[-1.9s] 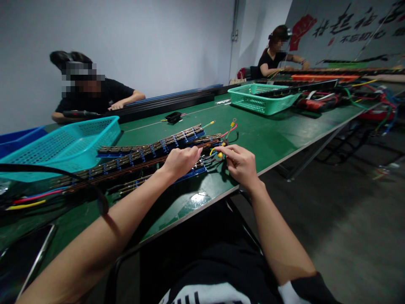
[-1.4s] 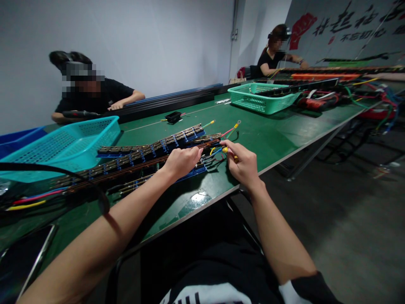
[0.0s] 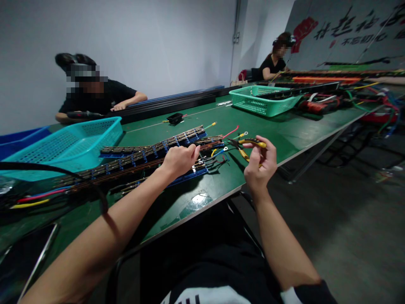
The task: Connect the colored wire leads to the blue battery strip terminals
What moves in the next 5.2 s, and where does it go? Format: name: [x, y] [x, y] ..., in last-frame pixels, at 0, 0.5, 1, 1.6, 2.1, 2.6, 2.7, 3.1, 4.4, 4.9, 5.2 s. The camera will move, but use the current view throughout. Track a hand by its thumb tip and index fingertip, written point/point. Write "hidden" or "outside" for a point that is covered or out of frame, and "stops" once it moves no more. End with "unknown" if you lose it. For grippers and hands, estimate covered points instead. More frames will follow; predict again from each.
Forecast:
yellow-handled pliers: [244, 146] [236, 141] [235, 142] [234, 144] [226, 149] [229, 149] [229, 149] [231, 147] [233, 164] [225, 173] [214, 177]
left hand: [199, 149]/[191, 154] [201, 150]/[194, 156] [202, 151]/[196, 157] [203, 152]/[197, 157] [204, 153]/[196, 156] [203, 149]/[196, 154] [202, 148]/[197, 154] [200, 145]/[196, 151] [196, 140]/[188, 155] [197, 143]/[187, 159] [197, 144]/[190, 157]
right hand: [254, 148]/[255, 135] [232, 146]/[239, 130] [232, 149]/[238, 130] [232, 151]/[231, 135] [230, 157]/[218, 146] [231, 155]/[221, 143] [230, 153]/[222, 141] [229, 151]/[227, 139] [246, 171]/[251, 148] [220, 173]/[221, 160] [208, 181]/[203, 163]

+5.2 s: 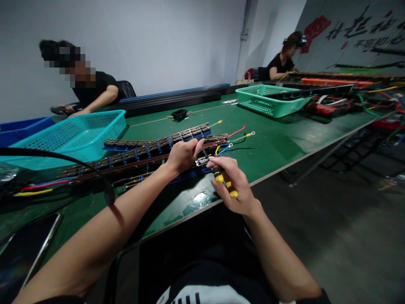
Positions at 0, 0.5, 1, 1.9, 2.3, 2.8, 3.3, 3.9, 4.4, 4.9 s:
yellow-handled pliers: [221, 176] [217, 188] [222, 182] [239, 165] [252, 152] [244, 145] [234, 155] [242, 147] [252, 146] [243, 141]
left hand: [203, 141]/[195, 154] [199, 145]/[198, 146] [197, 146]/[197, 145] [197, 146]/[197, 147] [198, 146]/[197, 147] [199, 147]/[193, 149] stops
right hand: [215, 179]/[211, 160] [211, 188]/[200, 187] [213, 185]/[207, 180] [235, 164]/[232, 151] [263, 152]/[267, 136] [239, 144]/[243, 135] [231, 154]/[224, 148] [236, 149]/[238, 141] [248, 145]/[257, 134] [237, 145]/[246, 127]

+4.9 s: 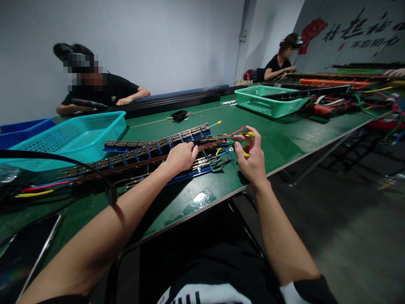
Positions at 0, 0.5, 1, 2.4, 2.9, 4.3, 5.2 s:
yellow-handled pliers: [242, 141] [234, 149] [236, 144] [222, 140] [217, 143] [224, 133] [224, 134]
left hand: [197, 147]/[193, 152] [197, 146]/[193, 152] [198, 147]/[193, 152] [198, 147]/[190, 136] stops
right hand: [236, 145]/[245, 127] [235, 153]/[226, 142] [233, 151]/[232, 136] [223, 145]/[214, 132] [225, 148]/[208, 138] [227, 131]/[226, 126] [226, 134]/[225, 128]

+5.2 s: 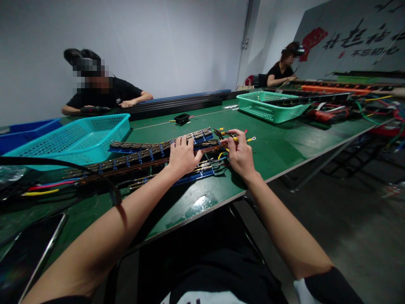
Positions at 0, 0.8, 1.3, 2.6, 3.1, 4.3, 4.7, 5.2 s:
yellow-handled pliers: [226, 139] [223, 144] [224, 145] [235, 144] [230, 144] [233, 167] [224, 178] [217, 180]
left hand: [199, 150]/[192, 140] [200, 150]/[193, 141] [212, 157]/[210, 154] [224, 181]/[220, 145] [203, 175]/[189, 149] [203, 174]/[189, 152] [202, 174]/[189, 152] [210, 179]/[203, 170]
right hand: [228, 138]/[228, 133] [222, 145]/[220, 139] [226, 143]/[223, 137] [234, 142]/[238, 137] [238, 140]/[245, 130] [233, 168]/[238, 152] [216, 178]/[217, 160] [221, 175]/[214, 166]

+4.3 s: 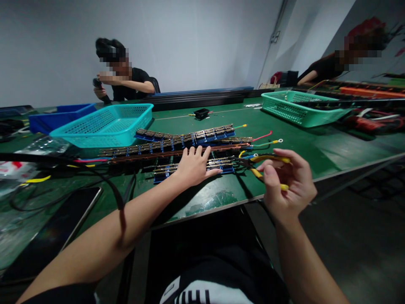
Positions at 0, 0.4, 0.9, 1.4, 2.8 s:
yellow-handled pliers: [265, 166] [250, 176] [242, 177] [255, 177] [259, 174]
left hand: [222, 170]/[210, 147] [221, 169]/[210, 147] [232, 175]/[224, 166] [230, 171]/[241, 164] [222, 173]/[215, 152]
right hand: [265, 167]/[273, 151] [240, 175]/[245, 157] [247, 173]/[241, 163] [240, 179]/[242, 158] [249, 174]/[252, 159]

